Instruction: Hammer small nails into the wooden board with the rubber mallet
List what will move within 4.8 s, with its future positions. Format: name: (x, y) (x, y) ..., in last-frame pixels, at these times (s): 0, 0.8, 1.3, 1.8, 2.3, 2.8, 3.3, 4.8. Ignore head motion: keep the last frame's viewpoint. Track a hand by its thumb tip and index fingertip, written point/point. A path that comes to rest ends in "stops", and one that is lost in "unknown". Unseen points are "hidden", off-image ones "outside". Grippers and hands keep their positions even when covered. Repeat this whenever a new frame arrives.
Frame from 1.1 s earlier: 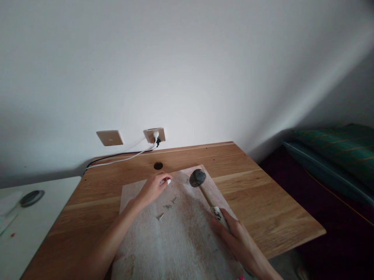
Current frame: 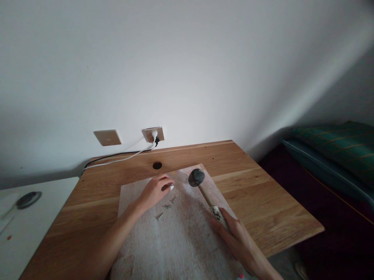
rubber mallet: (207, 198) (188, 193) (187, 196) (187, 196) (187, 196) (202, 204) (202, 204) (196, 195)
small metal nail: (172, 200) (172, 200) (172, 200) (172, 200) (172, 200) hidden hidden (166, 183)
left hand: (170, 186)/(175, 185) (166, 187)/(172, 182) (165, 187)/(172, 174) (165, 187)/(172, 174) (166, 186)/(173, 173) (170, 193)/(178, 195) (174, 205)/(178, 207) (160, 188)/(166, 181)
right hand: (213, 218)/(209, 216) (194, 214)/(194, 218) (193, 217)/(192, 219) (194, 216)/(192, 216) (193, 218)/(192, 219) (212, 225)/(208, 220) (212, 223)/(208, 222) (203, 218)/(201, 216)

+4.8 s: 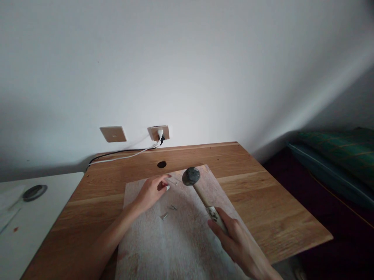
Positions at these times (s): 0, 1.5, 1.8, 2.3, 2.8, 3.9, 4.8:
rubber mallet: (202, 196) (183, 198) (183, 199) (203, 202) (203, 203) (203, 203) (184, 197)
small metal nail: (171, 208) (171, 208) (171, 208) hidden hidden (162, 187) (163, 187)
left hand: (165, 187)/(171, 180) (161, 188)/(170, 179) (161, 188)/(170, 176) (164, 204)/(171, 201) (169, 208)/(176, 212) (157, 190)/(164, 187) (157, 192)/(163, 181)
right hand: (210, 220)/(207, 218) (192, 220)/(189, 219) (192, 221)/(191, 218) (212, 224)/(209, 218) (214, 225)/(211, 217) (213, 225)/(213, 214) (193, 218)/(192, 218)

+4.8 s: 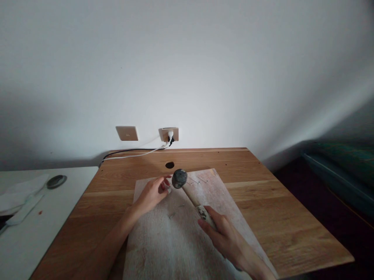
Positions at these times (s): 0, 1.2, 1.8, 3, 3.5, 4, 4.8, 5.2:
rubber mallet: (191, 198) (185, 198) (202, 205) (209, 208) (208, 209) (185, 197) (179, 197) (179, 199)
small metal nail: (181, 205) (181, 205) (181, 205) (164, 187) (166, 188) (164, 188) hidden hidden
left hand: (165, 190)/(171, 181) (164, 190)/(170, 175) (166, 193)/(170, 178) (158, 190)/(164, 189) (158, 190)/(164, 187) (159, 190)/(162, 189) (157, 191)/(163, 181) (157, 191)/(163, 182)
right hand: (201, 218)/(199, 219) (194, 220)/(192, 215) (211, 228)/(208, 225) (219, 234)/(218, 223) (216, 233)/(216, 226) (194, 219)/(191, 220) (187, 216)/(184, 216) (188, 219)/(185, 216)

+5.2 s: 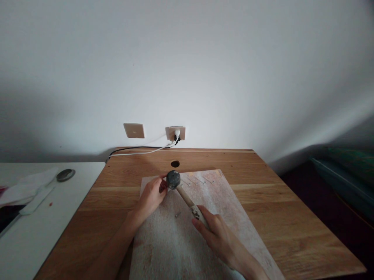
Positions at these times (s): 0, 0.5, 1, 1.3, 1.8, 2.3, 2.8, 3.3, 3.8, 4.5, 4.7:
rubber mallet: (185, 198) (184, 198) (184, 199) (184, 199) (195, 202) (203, 208) stops
small metal nail: (177, 215) (177, 215) (177, 215) (177, 215) (177, 215) (167, 200) (158, 187) (158, 189) (158, 191) (159, 185) (159, 185)
left hand: (162, 188)/(169, 180) (162, 189)/(169, 178) (162, 188)/(169, 181) (162, 188)/(169, 182) (164, 190)/(169, 179) (175, 218)/(183, 218) (153, 190)/(157, 191) (146, 195)/(153, 196) (153, 192)/(158, 194) (158, 186)/(157, 187) (158, 186)/(158, 181)
right hand: (195, 218)/(191, 215) (195, 219)/(191, 215) (195, 221)/(192, 217) (195, 220)/(192, 216) (205, 226)/(203, 217) (216, 232)/(211, 221) (215, 233)/(212, 221) (216, 231)/(213, 220) (216, 230)/(211, 223) stops

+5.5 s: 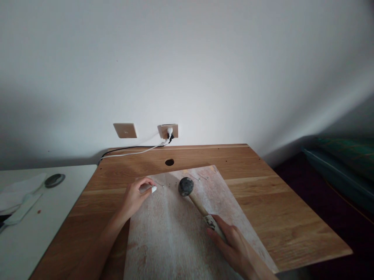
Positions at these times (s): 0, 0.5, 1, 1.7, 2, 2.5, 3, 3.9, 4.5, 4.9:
rubber mallet: (199, 205) (198, 206) (199, 206) (186, 201) (171, 193) (170, 196) stops
left hand: (152, 187)/(153, 187) (153, 185)/(153, 185) (153, 187)/(154, 187) (152, 188)/(154, 187) (150, 189)/(153, 185) (150, 189)/(153, 181) stops
right hand: (210, 227)/(205, 220) (210, 227)/(205, 220) (210, 227)/(204, 222) (197, 224)/(194, 217) (181, 215)/(181, 213) (180, 217)/(179, 211) (180, 219)/(178, 212) (179, 217)/(177, 217) (180, 219)/(179, 213) (180, 220)/(178, 214)

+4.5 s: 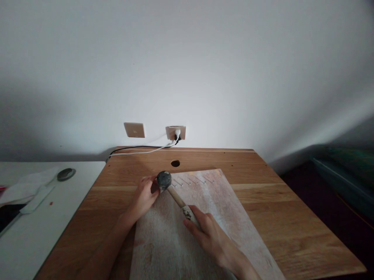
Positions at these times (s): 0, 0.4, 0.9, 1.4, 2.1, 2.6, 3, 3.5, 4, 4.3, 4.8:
rubber mallet: (176, 197) (176, 197) (176, 197) (180, 197) (185, 195) (234, 222) (223, 221) (217, 222) stops
pale wooden board: (196, 229) (196, 229) (196, 229) (196, 229) (196, 229) (196, 229) (196, 229) (196, 229) (197, 231) (220, 224) (263, 212)
left hand: (155, 188)/(160, 179) (155, 188)/(160, 180) (155, 189)/(160, 179) (155, 189)/(160, 184) (157, 189)/(161, 182) (161, 190)/(164, 179) (158, 189)/(160, 189) (143, 214)/(146, 214) (133, 243)/(139, 224) (158, 235)/(164, 218) (228, 224)/(228, 210)
right hand: (187, 220)/(185, 214) (187, 220)/(184, 215) (187, 220)/(185, 214) (188, 219)/(185, 220) (189, 218)/(188, 221) (235, 235)/(221, 238) (209, 237)/(202, 247) (211, 250)/(203, 251) (239, 245)/(234, 230) (258, 239)/(253, 227) (309, 226)/(302, 218)

